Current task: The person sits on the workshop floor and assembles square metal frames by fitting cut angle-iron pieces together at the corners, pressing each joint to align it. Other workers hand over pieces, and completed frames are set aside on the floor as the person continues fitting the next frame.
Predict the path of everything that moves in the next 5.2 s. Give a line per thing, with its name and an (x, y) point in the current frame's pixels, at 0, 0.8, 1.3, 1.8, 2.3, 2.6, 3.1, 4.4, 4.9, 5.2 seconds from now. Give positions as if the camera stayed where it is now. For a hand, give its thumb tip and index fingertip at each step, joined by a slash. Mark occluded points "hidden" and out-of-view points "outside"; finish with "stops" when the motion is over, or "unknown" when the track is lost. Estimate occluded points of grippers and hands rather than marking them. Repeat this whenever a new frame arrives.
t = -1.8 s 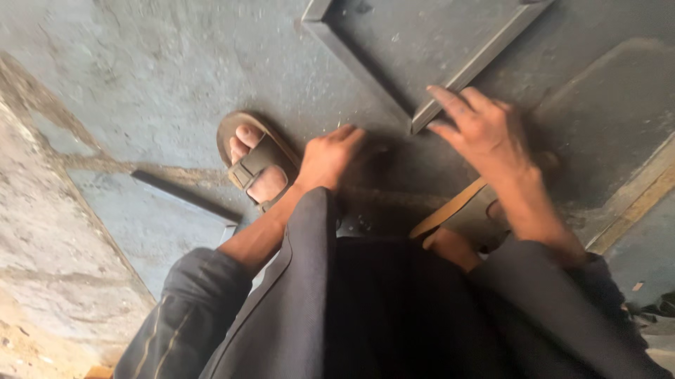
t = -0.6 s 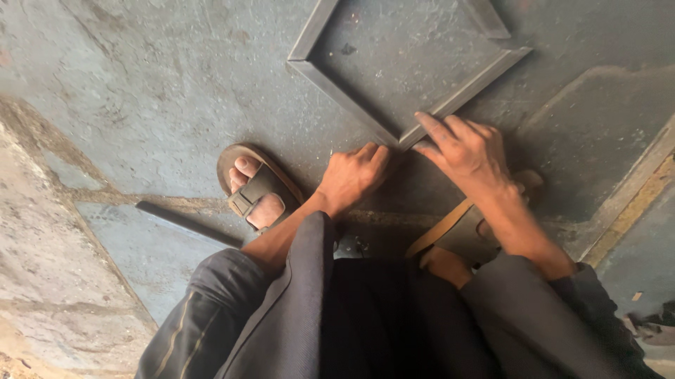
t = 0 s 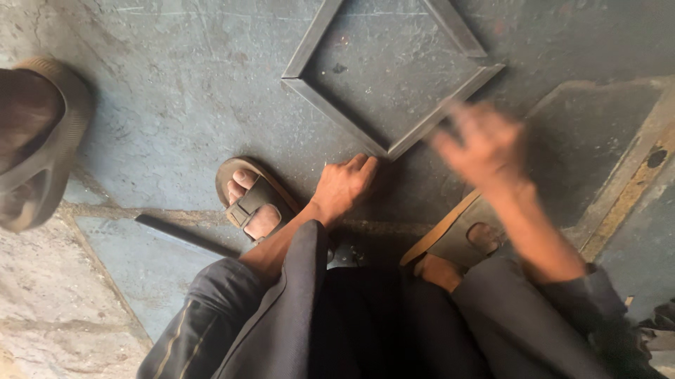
mitred steel bar: (443, 111) (440, 113) (436, 112) (429, 108) (428, 108) (428, 107) (431, 107) (420, 109) stops
mitred steel bar: (315, 29) (315, 29) (315, 29) (315, 29) (315, 29) (315, 29) (315, 29) (322, 3) stops
mitred steel bar: (449, 19) (449, 19) (449, 19) (443, 6) (438, 7) (436, 4) outside outside stops
left hand: (369, 175)/(370, 167) (374, 178)/(364, 173) (370, 177)/(365, 170) (368, 174)/(361, 168) (371, 172)/(363, 168) (373, 171)/(364, 168) (279, 89)/(262, 70) (286, 76)/(275, 62) stops
right hand: (424, 137)/(443, 101) (504, 62)/(502, 59) (501, 64)/(499, 58) (490, 62)/(489, 53) (485, 67)/(487, 52) (483, 65)/(487, 50) (488, 29)/(502, 15) (470, 57)/(475, 43) (468, 57)/(472, 42) (467, 52)/(477, 37)

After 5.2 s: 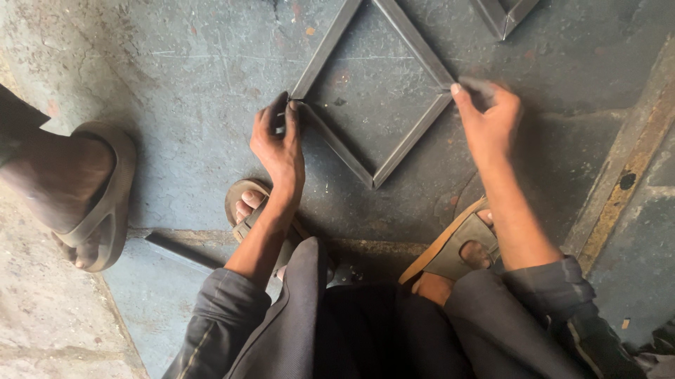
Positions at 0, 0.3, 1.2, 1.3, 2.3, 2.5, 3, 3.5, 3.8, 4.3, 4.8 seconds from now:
mitred steel bar: (328, 47) (344, 24) (350, 31) (349, 32) (339, 45) stops
left hand: (292, 104)/(282, 91) (346, 47)/(325, 5) (354, 51)/(345, 20) (355, 50)/(346, 19) (291, 141)/(284, 122) (295, 131)/(288, 111) (298, 125)/(293, 106) (296, 124)/(289, 104) (299, 121)/(290, 102) (298, 122)/(292, 103) (300, 115)/(295, 102)
right hand: (454, 89)/(463, 76) (411, 70)/(437, 38) (409, 66)/(427, 46) (409, 67)/(428, 46) (393, 204)/(414, 183) (377, 205)/(394, 185) (379, 197)/(394, 184) (376, 198)/(395, 182) (446, 134)/(474, 106) (447, 117)/(462, 91) (446, 117)/(460, 91)

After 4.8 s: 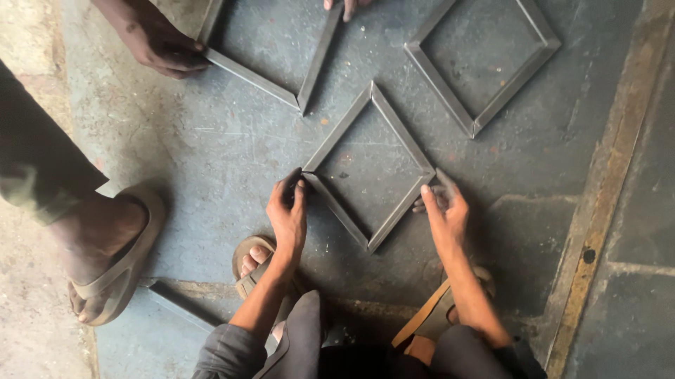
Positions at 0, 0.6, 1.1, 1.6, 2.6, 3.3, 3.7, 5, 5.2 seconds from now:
mitred steel bar: (401, 212) (384, 225) (384, 225) (477, 193) hidden hidden hidden hidden hidden
mitred steel bar: (339, 131) (347, 123) (342, 196) (343, 209) outside hidden hidden hidden hidden
mitred steel bar: (403, 130) (402, 126) (391, 216) (506, 165) hidden hidden hidden hidden hidden
mitred steel bar: (212, 18) (212, 18) (212, 18) (212, 18) (212, 18) (212, 18) outside (299, 110) (301, 107)
left hand: (300, 183)/(296, 171) (336, 149)/(324, 131) (321, 205)/(325, 184) (346, 227)/(337, 213) outside outside (247, 54)/(218, 33) (265, 106)/(250, 90) (297, 115)/(268, 79)
right hand: (426, 191)/(436, 170) (409, 146)/(427, 128) (421, 224)/(408, 197) (486, 192)/(494, 185) (636, 51)/(659, 41) (629, 12)/outside (328, 53)/(357, 13) outside outside

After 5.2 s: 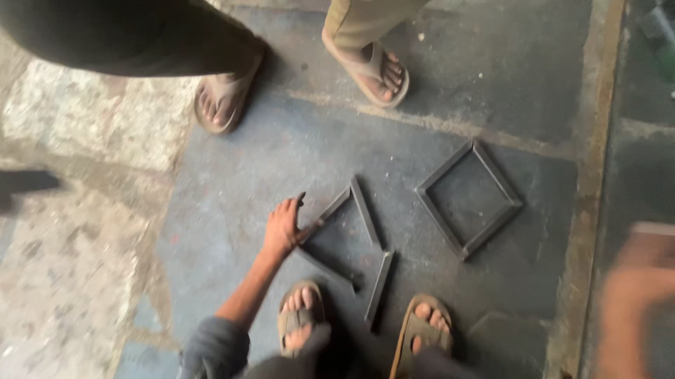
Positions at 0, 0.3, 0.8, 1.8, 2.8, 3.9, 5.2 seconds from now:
mitred steel bar: (327, 268) (327, 268) (327, 268) (327, 268) (327, 268) (324, 274) (322, 242)
mitred steel bar: (379, 288) (379, 288) (379, 288) (379, 288) (379, 288) (379, 290) (393, 246)
mitred steel bar: (325, 216) (330, 210) (330, 192) (331, 186) (324, 184) (319, 189) (319, 189)
mitred steel bar: (366, 214) (364, 214) (380, 192) (374, 184) (368, 181) (374, 186) (374, 186)
left hand: (321, 221)/(305, 192) (324, 226)/(322, 208) (325, 208)/(323, 194) (327, 198)/(324, 189) (322, 198)/(318, 186) (313, 262)/(302, 274) (293, 228)/(281, 219)
right hand: (600, 235)/(631, 232) (364, 228)/(391, 203) (379, 208)/(389, 194) (374, 196)/(380, 180) (370, 196)/(374, 178) (378, 282)/(391, 293) (394, 244)/(400, 262)

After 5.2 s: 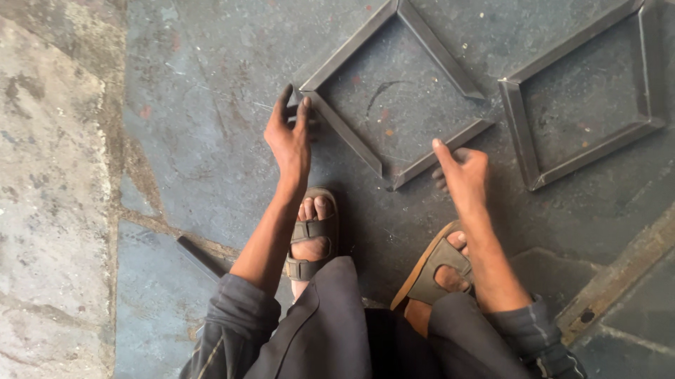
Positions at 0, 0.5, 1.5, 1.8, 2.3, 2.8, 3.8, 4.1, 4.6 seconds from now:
mitred steel bar: (346, 134) (347, 133) (346, 134) (345, 135) (345, 134) (338, 124) (343, 118) (345, 117) (350, 113)
mitred steel bar: (443, 152) (432, 135) (430, 128) stops
mitred steel bar: (349, 47) (347, 49) (343, 54) (340, 56) (339, 55) (334, 50) stops
left hand: (307, 103)/(291, 87) (310, 96)/(295, 81) (311, 96)/(294, 85) (311, 97)/(294, 86) (311, 97)/(293, 86) (297, 87)/(289, 80) (306, 71)/(294, 61) (309, 73)/(294, 60) (324, 63)/(304, 50)
right hand: (439, 141)/(440, 164) (424, 125)/(425, 151) (425, 119)/(422, 147) (423, 134)/(427, 154) (379, 191)/(379, 155) (378, 175)/(385, 134) (378, 173)/(388, 138) stops

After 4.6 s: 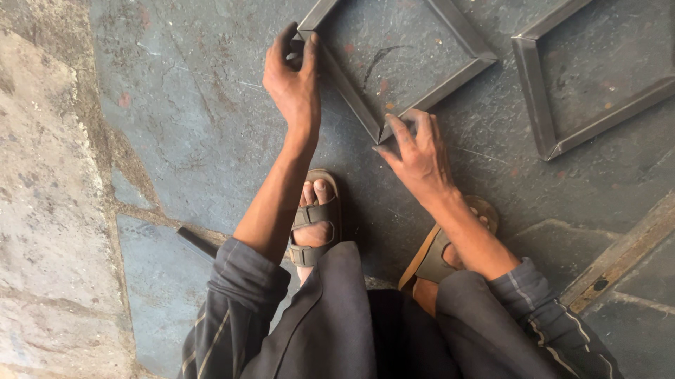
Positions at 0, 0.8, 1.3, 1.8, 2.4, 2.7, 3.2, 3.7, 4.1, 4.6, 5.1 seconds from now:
mitred steel bar: (345, 87) (343, 77) stops
mitred steel bar: (321, 11) outside outside outside outside outside outside outside outside stops
mitred steel bar: (457, 23) (457, 23) (457, 23) (457, 23) (457, 23) (457, 23) outside outside outside outside outside
left hand: (314, 32)/(291, 18) (365, 87)/(304, 53) (370, 90)/(313, 50) (368, 86)/(311, 49) (359, 89)/(304, 55) (312, 18)/outside outside outside (361, 4)/outside (364, 3)/outside (357, 5)/outside
right hand: (381, 151)/(389, 116) (381, 153)/(384, 118) (381, 152)/(385, 114) (381, 153)/(384, 115) (375, 154)/(391, 113) (423, 74)/(446, 40) (403, 38)/outside (422, 29)/(438, 6) (439, 14)/outside (444, 10)/outside (443, 12)/outside

